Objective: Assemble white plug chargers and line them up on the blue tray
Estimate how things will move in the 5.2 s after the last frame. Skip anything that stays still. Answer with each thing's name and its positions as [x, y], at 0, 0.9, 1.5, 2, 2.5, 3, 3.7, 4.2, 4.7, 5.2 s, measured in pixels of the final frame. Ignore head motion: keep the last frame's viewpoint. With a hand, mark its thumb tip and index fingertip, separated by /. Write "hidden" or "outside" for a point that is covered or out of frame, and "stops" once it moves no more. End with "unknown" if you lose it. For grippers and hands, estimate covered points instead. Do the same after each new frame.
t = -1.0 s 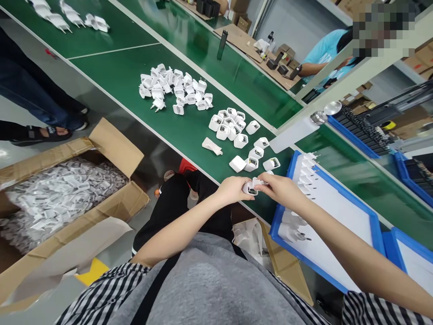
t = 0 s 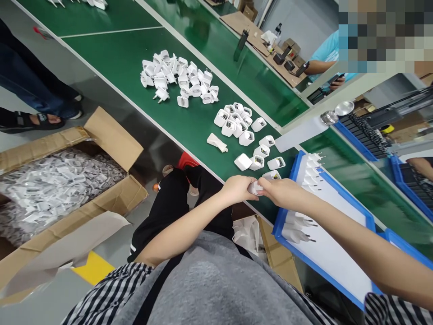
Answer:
white two-pin plug cap: [258, 188] [260, 188] [260, 191] [260, 188] [258, 187] [259, 186] [285, 182] [276, 183] [274, 183] [267, 188]
right hand: [260, 190]/[261, 189] [274, 191]/[262, 190] [267, 188]/[261, 191] [263, 191]/[262, 187] [262, 190]/[265, 192] [262, 188]/[265, 189] [283, 184]/[279, 181] [278, 186]/[273, 183] [277, 186]/[272, 182] [272, 190]/[267, 187]

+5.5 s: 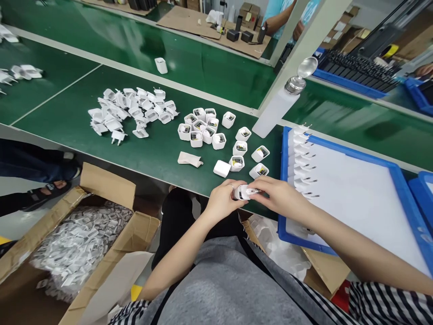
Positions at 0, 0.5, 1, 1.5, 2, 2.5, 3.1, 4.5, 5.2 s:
right hand: [252, 193]/[247, 192] [249, 192]/[246, 191] [252, 190]/[245, 189] [253, 190]/[244, 188] [251, 195]/[245, 185] [251, 194]/[243, 188] [254, 196]/[239, 188] [252, 194]/[249, 193] [251, 192]/[248, 194]

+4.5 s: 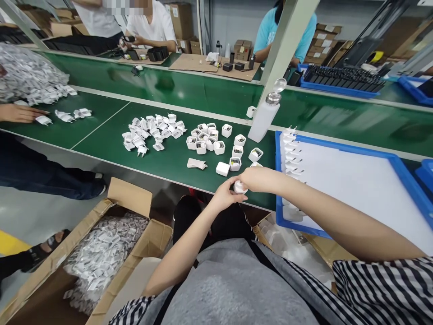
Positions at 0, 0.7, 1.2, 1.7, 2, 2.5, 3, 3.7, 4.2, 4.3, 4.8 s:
white charger housing: [239, 188] [240, 189] [241, 188] [240, 189] [240, 190] [219, 174] [206, 188] [205, 183] [205, 182] [200, 178] [178, 154]
white two-pin plug cap: [242, 185] [241, 186] [242, 185] [241, 184] [241, 185] [215, 167] [200, 175] [207, 175] [211, 161] [218, 145] [246, 146]
white charger housing: [251, 112] [251, 112] [251, 112] [286, 116] [293, 116] [270, 170] [235, 180] stops
left hand: [248, 197]/[243, 180] [241, 194]/[243, 182] [242, 192]/[242, 182] [241, 193]/[241, 182] [242, 195]/[242, 182] [223, 178]/[222, 170] [210, 187]/[206, 176] [217, 184]/[207, 173] [217, 184]/[203, 169] [211, 179]/[199, 165] [185, 156]/[181, 147]
right hand: [248, 186]/[247, 187] [247, 184]/[246, 187] [268, 145]/[268, 140] [285, 118]/[288, 109] [293, 115]/[292, 110] [274, 169]/[265, 167] [234, 182]/[228, 170] [208, 175]/[203, 176] [210, 162]/[210, 156] [215, 148]/[217, 143] [246, 144]/[243, 143]

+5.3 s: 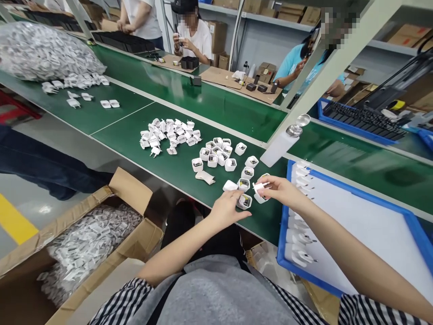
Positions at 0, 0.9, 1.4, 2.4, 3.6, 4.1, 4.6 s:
white two-pin plug cap: [259, 188] [255, 195] [243, 200] [242, 201] [236, 198] [255, 209] [383, 246]
white charger housing: [244, 201] [242, 202] [239, 202] [236, 203] [236, 202] [252, 214] [360, 239]
left hand: [248, 212]/[244, 192] [244, 209]/[245, 193] [247, 209]/[245, 193] [249, 210]/[247, 192] [247, 211]/[244, 195] [258, 221]/[258, 205] [303, 252]/[307, 230]
right hand: [257, 191]/[256, 186] [256, 198]/[255, 192] [247, 200]/[243, 198] [251, 202]/[252, 200] [257, 202]/[246, 200] [259, 224]/[256, 202] [356, 234]/[358, 233]

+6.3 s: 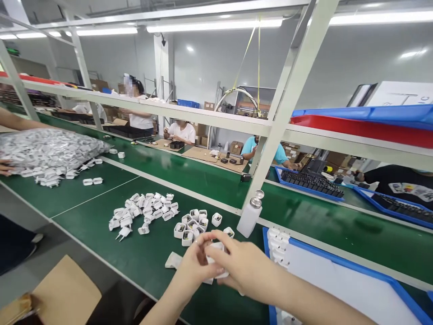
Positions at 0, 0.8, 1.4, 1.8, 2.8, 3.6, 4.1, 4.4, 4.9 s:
white charger housing: [216, 256] [252, 108] hidden hidden hidden hidden hidden hidden hidden
white charger housing: [179, 230] [179, 230] [179, 230] [179, 230] [179, 230] [180, 253] [182, 255] stops
white two-pin plug cap: [143, 229] [143, 229] [143, 229] [145, 225] [191, 220] [184, 235] [183, 249] [183, 252] [182, 253]
left hand: [226, 266]/[220, 236] [164, 260]/[167, 259] [147, 243]/[147, 235] [149, 227]/[148, 221] [174, 242]/[172, 222] [179, 262]/[183, 241] [189, 265]/[187, 244] [192, 267]/[185, 250] [191, 267]/[188, 248]
right hand: [221, 279]/[206, 253] [246, 112]/[257, 102] unknown

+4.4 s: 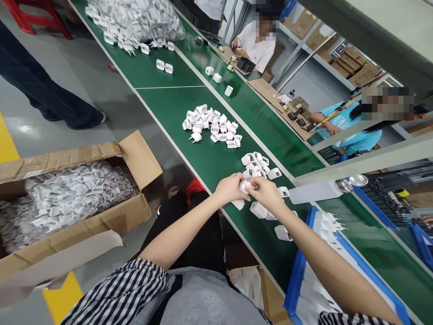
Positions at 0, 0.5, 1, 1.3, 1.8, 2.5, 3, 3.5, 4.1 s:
white charger housing: [244, 187] [243, 188] [243, 187] [242, 187] [241, 185] [340, 246] [359, 246] [338, 235] [358, 235]
white two-pin plug cap: [248, 185] [247, 185] [245, 186] [244, 185] [280, 207] [371, 261] [378, 255] [350, 239] [364, 237]
left hand: [250, 200]/[244, 183] [247, 199]/[245, 183] [247, 198]/[245, 183] [247, 198]/[244, 183] [246, 195]/[246, 176] [245, 189]/[241, 180] [245, 189]/[239, 182] [244, 190]/[239, 185] [242, 188]/[241, 186]
right hand: [247, 187]/[246, 186] [247, 187]/[245, 184] [248, 187]/[247, 185] [247, 188]/[247, 183] [248, 190]/[244, 184] [363, 257]/[355, 252] [372, 254]/[364, 247] [339, 235]/[335, 230] [334, 167]/[330, 168]

